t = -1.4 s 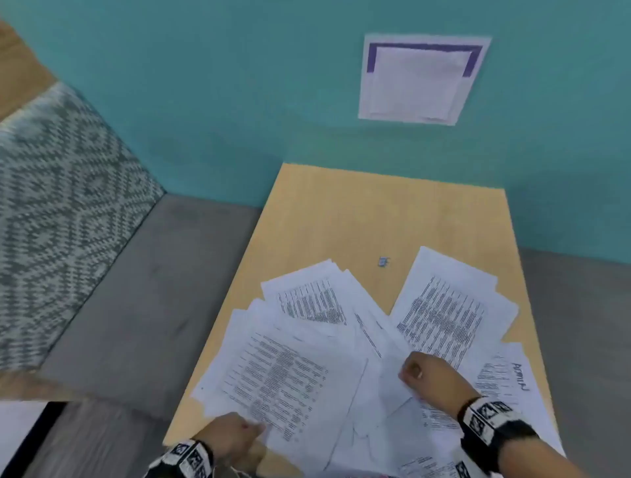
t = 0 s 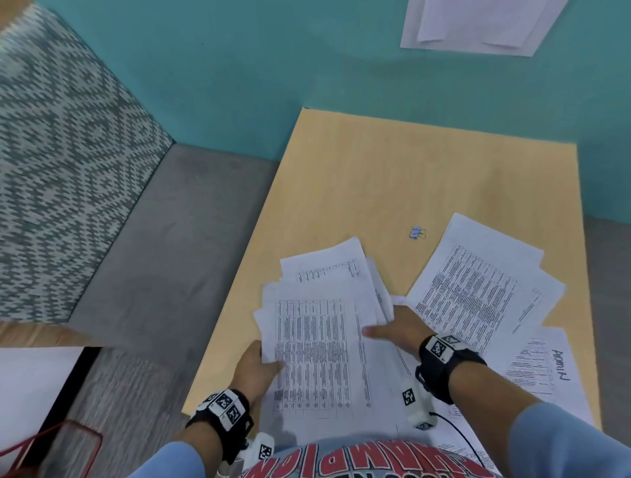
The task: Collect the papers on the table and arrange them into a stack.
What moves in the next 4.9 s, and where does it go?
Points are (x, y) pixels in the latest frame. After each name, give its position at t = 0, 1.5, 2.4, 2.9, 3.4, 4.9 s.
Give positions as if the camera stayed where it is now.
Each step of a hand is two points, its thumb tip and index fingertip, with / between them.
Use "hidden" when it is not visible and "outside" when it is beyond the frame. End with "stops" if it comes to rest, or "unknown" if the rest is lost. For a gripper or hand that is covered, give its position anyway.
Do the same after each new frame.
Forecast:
stack of printed white papers: (320, 350) (446, 332) (455, 324) (444, 353) (456, 343) (470, 352)
left hand: (283, 362)/(276, 348) (403, 323)/(397, 300) (398, 319)/(395, 297) (400, 334)/(390, 308) (400, 316)/(393, 281) (392, 326)/(397, 330)
right hand: (356, 330)/(371, 311) (467, 449)/(484, 354) (501, 348)/(508, 350) (501, 360)/(509, 345) (500, 359)/(507, 354) (538, 383)/(572, 338)

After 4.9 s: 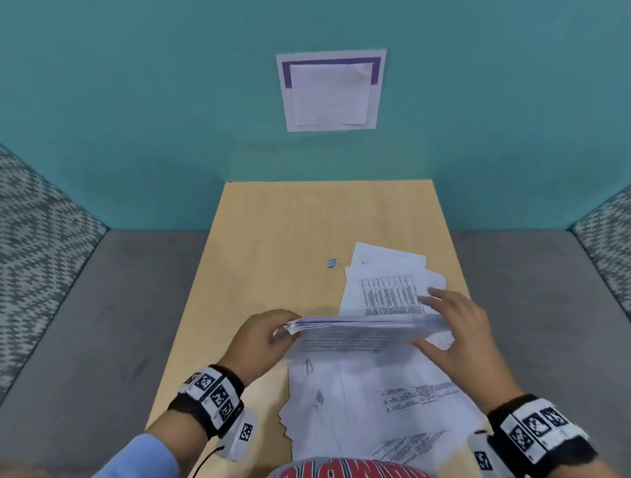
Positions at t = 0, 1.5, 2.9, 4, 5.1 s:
stack of printed white papers: (360, 332) (283, 317) (248, 367) (224, 385) (238, 364)
left hand: (301, 329)/(306, 330) (262, 306)/(262, 306) (224, 361)/(221, 354) (199, 381)/(193, 385) (212, 358)/(211, 356)
right hand: (411, 342)/(419, 302) (403, 293)/(444, 299) (386, 366)/(369, 338) (371, 374)/(362, 373) (405, 337)/(401, 330)

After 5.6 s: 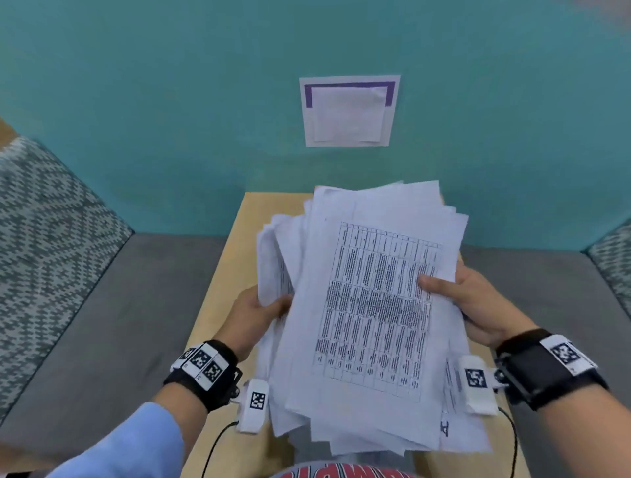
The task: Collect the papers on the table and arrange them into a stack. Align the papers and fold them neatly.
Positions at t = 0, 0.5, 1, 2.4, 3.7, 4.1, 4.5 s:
stack of printed white papers: (365, 313) (363, 310) (364, 322) (364, 323) (362, 354) (362, 351) (347, 346)
left hand: (290, 293)/(291, 291) (308, 306)/(312, 291) (324, 311)/(319, 305) (315, 305)/(320, 294) (296, 353)/(303, 351) (297, 349)/(299, 331) (365, 376)/(391, 340)
right hand: (420, 283)/(407, 263) (398, 302)/(400, 279) (400, 317)/(410, 327) (400, 326)/(399, 322) (426, 379)/(416, 372) (423, 374)/(420, 362) (413, 369)/(404, 359)

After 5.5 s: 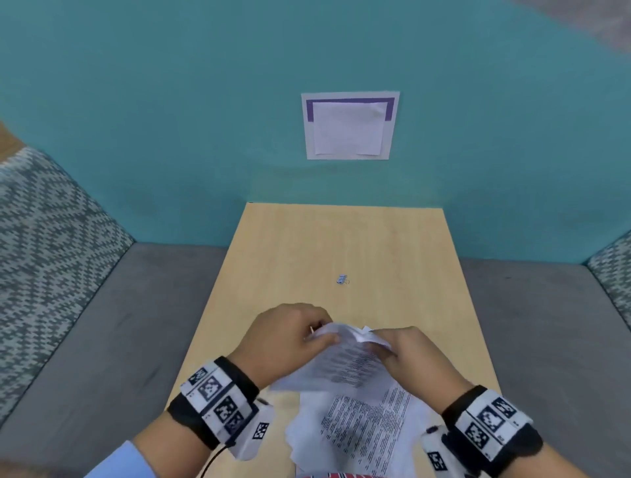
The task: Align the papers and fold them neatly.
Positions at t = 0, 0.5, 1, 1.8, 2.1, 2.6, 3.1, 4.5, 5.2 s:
stack of printed white papers: (345, 360) (365, 351) (360, 356) (336, 366) (279, 361) (235, 366) (232, 373) (365, 364) (370, 336)
left hand: (335, 333)/(326, 334) (342, 353)/(344, 339) (338, 348)/(335, 335) (316, 365)/(311, 363) (258, 352)/(247, 365) (217, 362)/(214, 357) (216, 369)/(213, 362) (271, 346)/(267, 350) (311, 346)/(310, 322)
right hand: (368, 344)/(362, 363) (387, 357)/(382, 341) (382, 358)/(384, 361) (359, 359)/(359, 358) (415, 408)/(440, 440) (386, 392)/(391, 395) (393, 396)/(400, 394) (433, 341)/(430, 323) (413, 343)/(415, 316)

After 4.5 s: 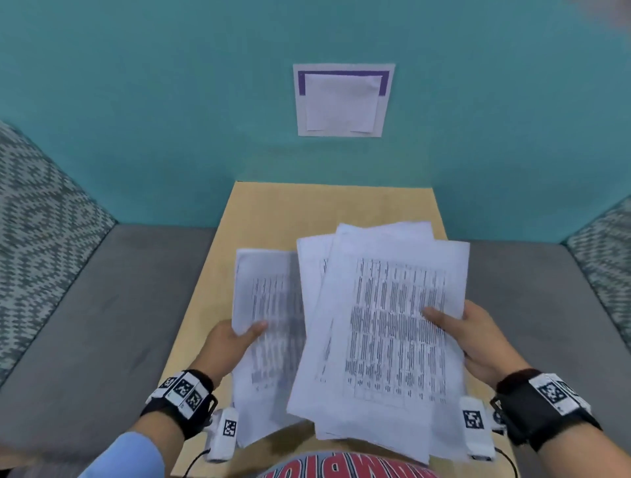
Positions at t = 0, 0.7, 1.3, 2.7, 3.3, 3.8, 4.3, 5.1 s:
stack of printed white papers: (360, 335) (366, 307) (362, 328) (354, 320) (350, 318) (358, 319) (351, 326) (356, 338)
left hand: (266, 320)/(262, 325) (308, 318)/(307, 295) (315, 321)/(312, 307) (310, 302)/(292, 312) (305, 340)/(306, 337) (290, 324)/(292, 313) (286, 327)/(291, 327) (357, 355)/(345, 338)
right hand: (426, 311)/(423, 294) (408, 313)/(411, 286) (397, 332)/(398, 321) (424, 320)/(435, 302) (405, 345)/(407, 348) (417, 337)/(422, 330) (412, 347)/(405, 346) (364, 340)/(369, 335)

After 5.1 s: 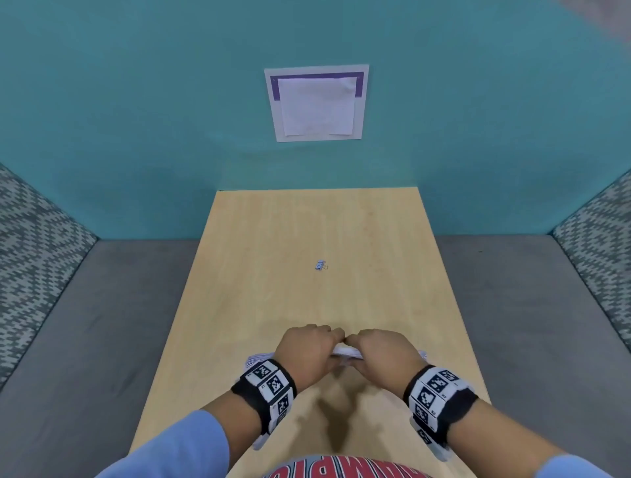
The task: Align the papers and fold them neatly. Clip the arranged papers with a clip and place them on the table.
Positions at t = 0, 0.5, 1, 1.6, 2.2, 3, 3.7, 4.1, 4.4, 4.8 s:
stack of printed white papers: (343, 353) (324, 356) (330, 367) (339, 339) (330, 330) (332, 317) (299, 358) (241, 350) (207, 348) (208, 336)
left hand: (345, 371)/(332, 353) (290, 352)/(278, 354) (286, 355)/(272, 353) (290, 328)/(287, 324) (312, 312)/(302, 285) (312, 311)/(307, 306) (273, 312)/(279, 311) (223, 311)/(211, 340) (188, 305)/(179, 341) (188, 296)/(178, 334)
right hand: (351, 355)/(356, 348) (364, 348)/(377, 350) (392, 349)/(400, 350) (362, 317)/(366, 337) (359, 324)/(355, 322) (354, 322)/(357, 328) (339, 291)/(332, 288) (311, 268)/(312, 282) (316, 255)/(335, 270) (321, 267)/(322, 271)

